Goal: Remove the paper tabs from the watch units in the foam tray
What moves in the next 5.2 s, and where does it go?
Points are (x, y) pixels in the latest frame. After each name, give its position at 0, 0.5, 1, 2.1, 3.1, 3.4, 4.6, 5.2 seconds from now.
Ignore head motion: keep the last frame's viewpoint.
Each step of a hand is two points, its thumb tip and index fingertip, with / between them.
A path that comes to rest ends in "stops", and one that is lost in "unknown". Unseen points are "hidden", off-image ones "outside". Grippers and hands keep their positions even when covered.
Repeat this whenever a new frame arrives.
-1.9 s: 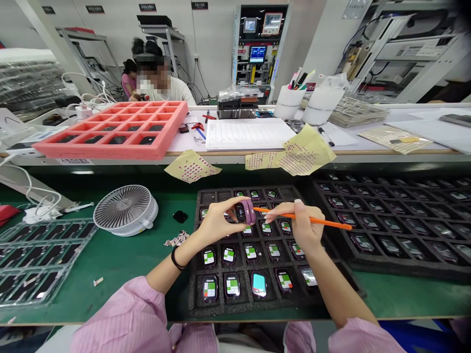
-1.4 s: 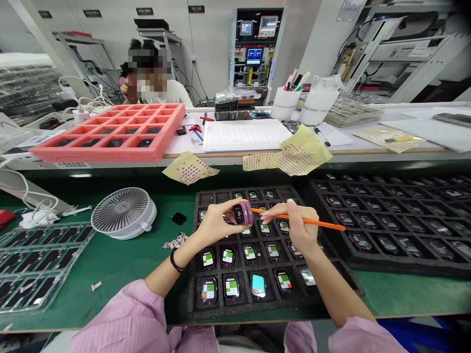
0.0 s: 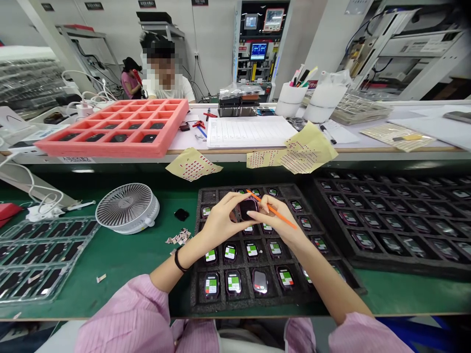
orange stick tool: (273, 210) (277, 205) (281, 204) (268, 180) (270, 186) (280, 191) (287, 196) (289, 196)
purple smartwatch unit: (237, 212) (234, 208) (232, 192) (207, 196) stops
purple smartwatch unit: (249, 208) (248, 205) (257, 202) hidden hidden hidden hidden hidden
purple smartwatch unit: (240, 192) (240, 192) (240, 192) (240, 192) (243, 191) (252, 198) (254, 199) (253, 191)
purple smartwatch unit: (256, 192) (256, 192) (256, 192) (256, 192) (261, 191) (268, 196) (274, 201) (277, 200)
left hand: (252, 220)/(254, 197) (253, 219)/(251, 195) (240, 202)/(232, 182) (233, 197)/(234, 191) (248, 197)/(243, 186) (256, 200)/(253, 189) (256, 196)/(254, 191) (256, 204)/(253, 181)
right hand: (248, 216)/(267, 214) (259, 202)/(271, 211) (261, 202)/(275, 211) (257, 185)/(256, 188) (260, 185)/(257, 185) (268, 195)/(265, 187) (273, 196)/(267, 192) (277, 195)/(269, 193)

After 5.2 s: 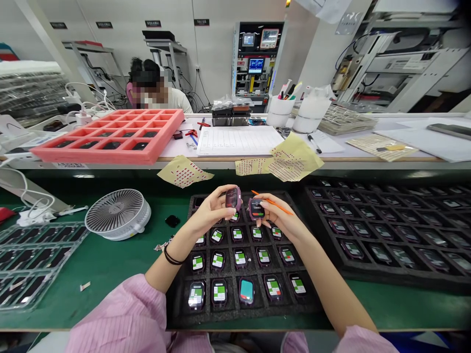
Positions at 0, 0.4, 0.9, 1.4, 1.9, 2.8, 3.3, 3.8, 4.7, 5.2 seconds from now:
purple smartwatch unit: (233, 199) (233, 200) (234, 201) (235, 205) (236, 201) (235, 208) (236, 207) (238, 207) (235, 206) (234, 207)
left hand: (238, 212)/(238, 189) (240, 205)/(237, 192) (237, 198)/(237, 193) (234, 197)/(239, 196) (241, 207)/(239, 193) (236, 200)/(241, 200) (239, 203)/(240, 199) (246, 214)/(241, 201) (239, 204)/(239, 198) (241, 204)/(238, 200)
right hand: (261, 203)/(255, 201) (255, 212)/(252, 201) (253, 213)/(251, 201) (257, 205)/(252, 204) (252, 213)/(252, 201) (258, 203)/(254, 203) (256, 206)/(255, 203) (252, 215)/(254, 202) (255, 208)/(255, 199) (256, 206)/(256, 200)

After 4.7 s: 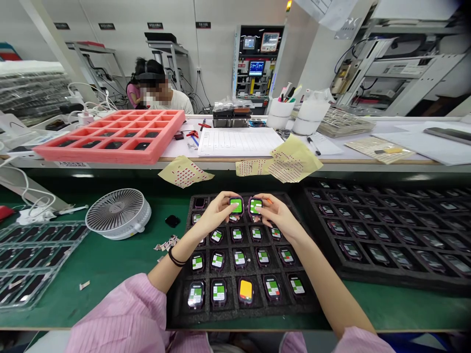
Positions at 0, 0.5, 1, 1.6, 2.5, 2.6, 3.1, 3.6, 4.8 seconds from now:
orange stick tool: hidden hidden hidden (266, 204) (263, 205) (262, 207) (260, 211) (261, 219) (310, 219)
purple smartwatch unit: (235, 206) (234, 207) (234, 207) (233, 206) (240, 208) (244, 213) (243, 222) (245, 227) (242, 221)
purple smartwatch unit: (255, 206) (258, 208) (262, 210) (253, 206) (252, 209) (253, 212) (252, 219) (253, 225) (251, 219)
left hand: (239, 204)/(239, 198) (241, 204)/(238, 200) (240, 202)/(238, 200) (241, 204)/(236, 198) (246, 219)/(243, 199) (248, 222)/(249, 204) (247, 230)/(256, 207) (250, 236)/(259, 213) (247, 232)/(253, 209)
right hand: (255, 208)/(255, 199) (255, 206)/(255, 201) (257, 202)/(259, 204) (255, 212)/(253, 199) (256, 206)/(250, 199) (254, 209)/(247, 201) (252, 223)/(244, 206) (252, 230)/(243, 211) (321, 216)/(293, 226)

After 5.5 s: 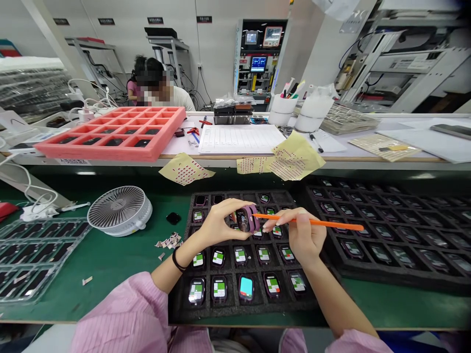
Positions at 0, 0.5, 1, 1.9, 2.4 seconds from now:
orange stick tool: (308, 221) (304, 216) (279, 190) hidden hidden
purple smartwatch unit: (244, 220) (243, 211) (234, 194) (232, 199) (232, 199)
purple smartwatch unit: (252, 218) (252, 209) (274, 194) (248, 199) (248, 199)
left hand: (250, 232)/(255, 208) (249, 220)/(253, 199) (239, 203)/(237, 192) (196, 221)/(198, 212) (204, 217)/(200, 206)
right hand: (299, 215)/(279, 225) (294, 206)/(274, 217) (274, 191)/(269, 192) (263, 189)/(262, 191) (259, 198)/(257, 190)

